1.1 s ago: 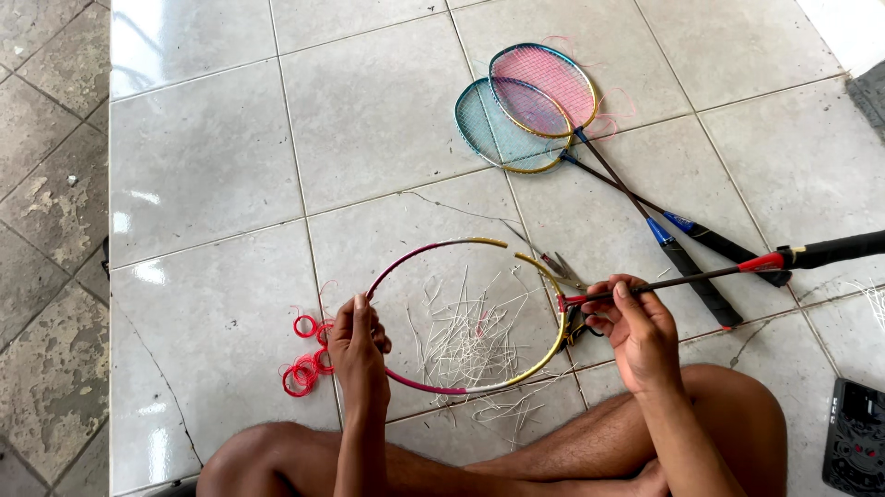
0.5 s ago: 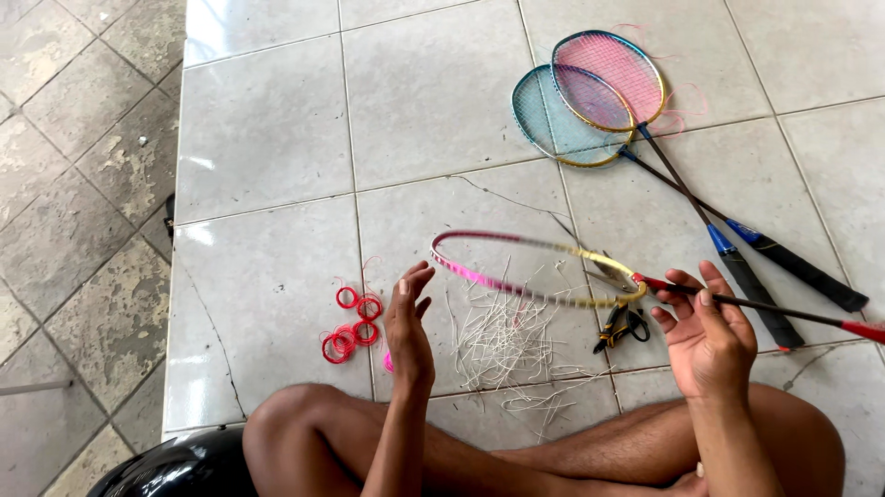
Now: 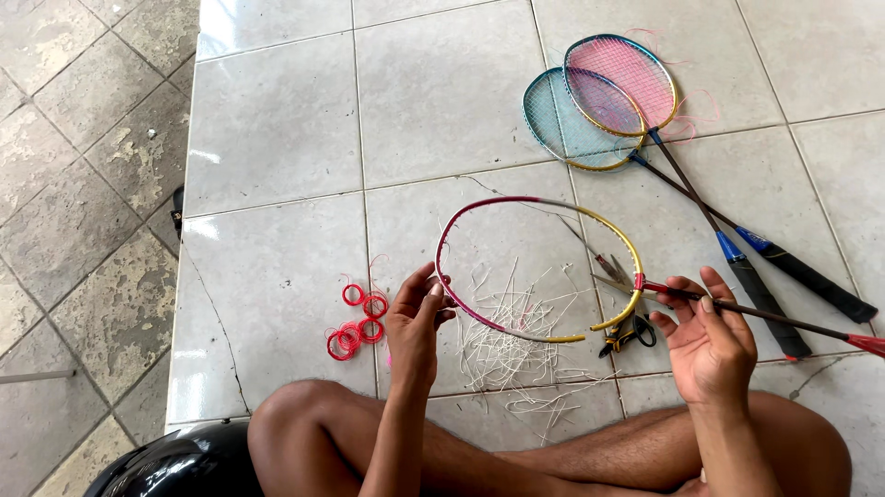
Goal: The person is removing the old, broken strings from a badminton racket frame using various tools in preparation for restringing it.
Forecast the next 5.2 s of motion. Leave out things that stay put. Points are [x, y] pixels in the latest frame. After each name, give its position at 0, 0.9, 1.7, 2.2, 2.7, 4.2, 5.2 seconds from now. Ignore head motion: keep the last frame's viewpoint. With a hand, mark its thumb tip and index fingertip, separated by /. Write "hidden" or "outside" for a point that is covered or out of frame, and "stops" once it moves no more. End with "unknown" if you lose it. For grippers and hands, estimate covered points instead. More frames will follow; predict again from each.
stringless pink and yellow badminton racket: [643, 283] [650, 289] [653, 291] [652, 290] [613, 263] [605, 214] [605, 214]
pile of white string scraps: [512, 338] [512, 338] [512, 338] [512, 338] [512, 338] [526, 314] [507, 319]
left hand: [438, 290]/[434, 267] [458, 293]/[443, 268] [459, 294]/[443, 271] [457, 293]/[442, 269] [456, 280]/[438, 260] [553, 402]/[575, 403] [545, 424]/[572, 353]
right hand: [700, 302]/[703, 270] [692, 295]/[693, 282] [692, 296]/[691, 284] [691, 294]/[692, 282] [675, 266]/[676, 261] [600, 310]/[588, 285] [564, 322]/[555, 289]

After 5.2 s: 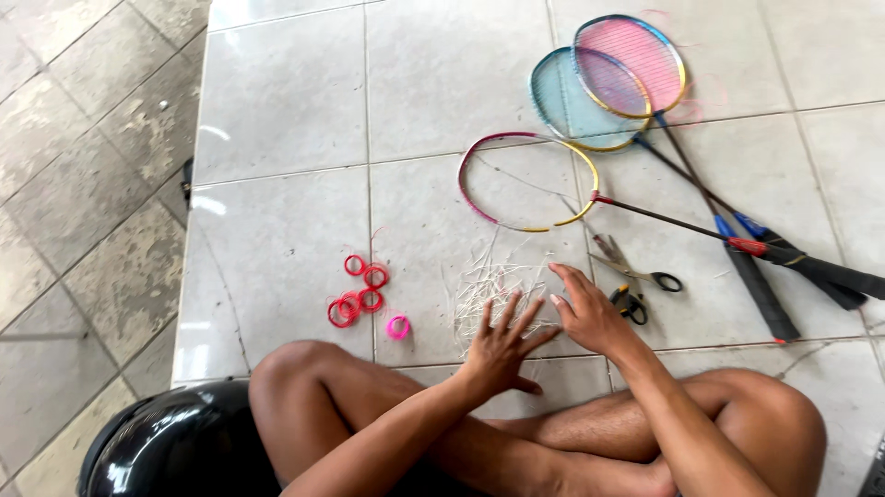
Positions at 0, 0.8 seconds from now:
left hand: [533, 395]/[562, 328] [486, 333]/[456, 240]
right hand: [556, 299]/[549, 266] [494, 351]/[510, 252]

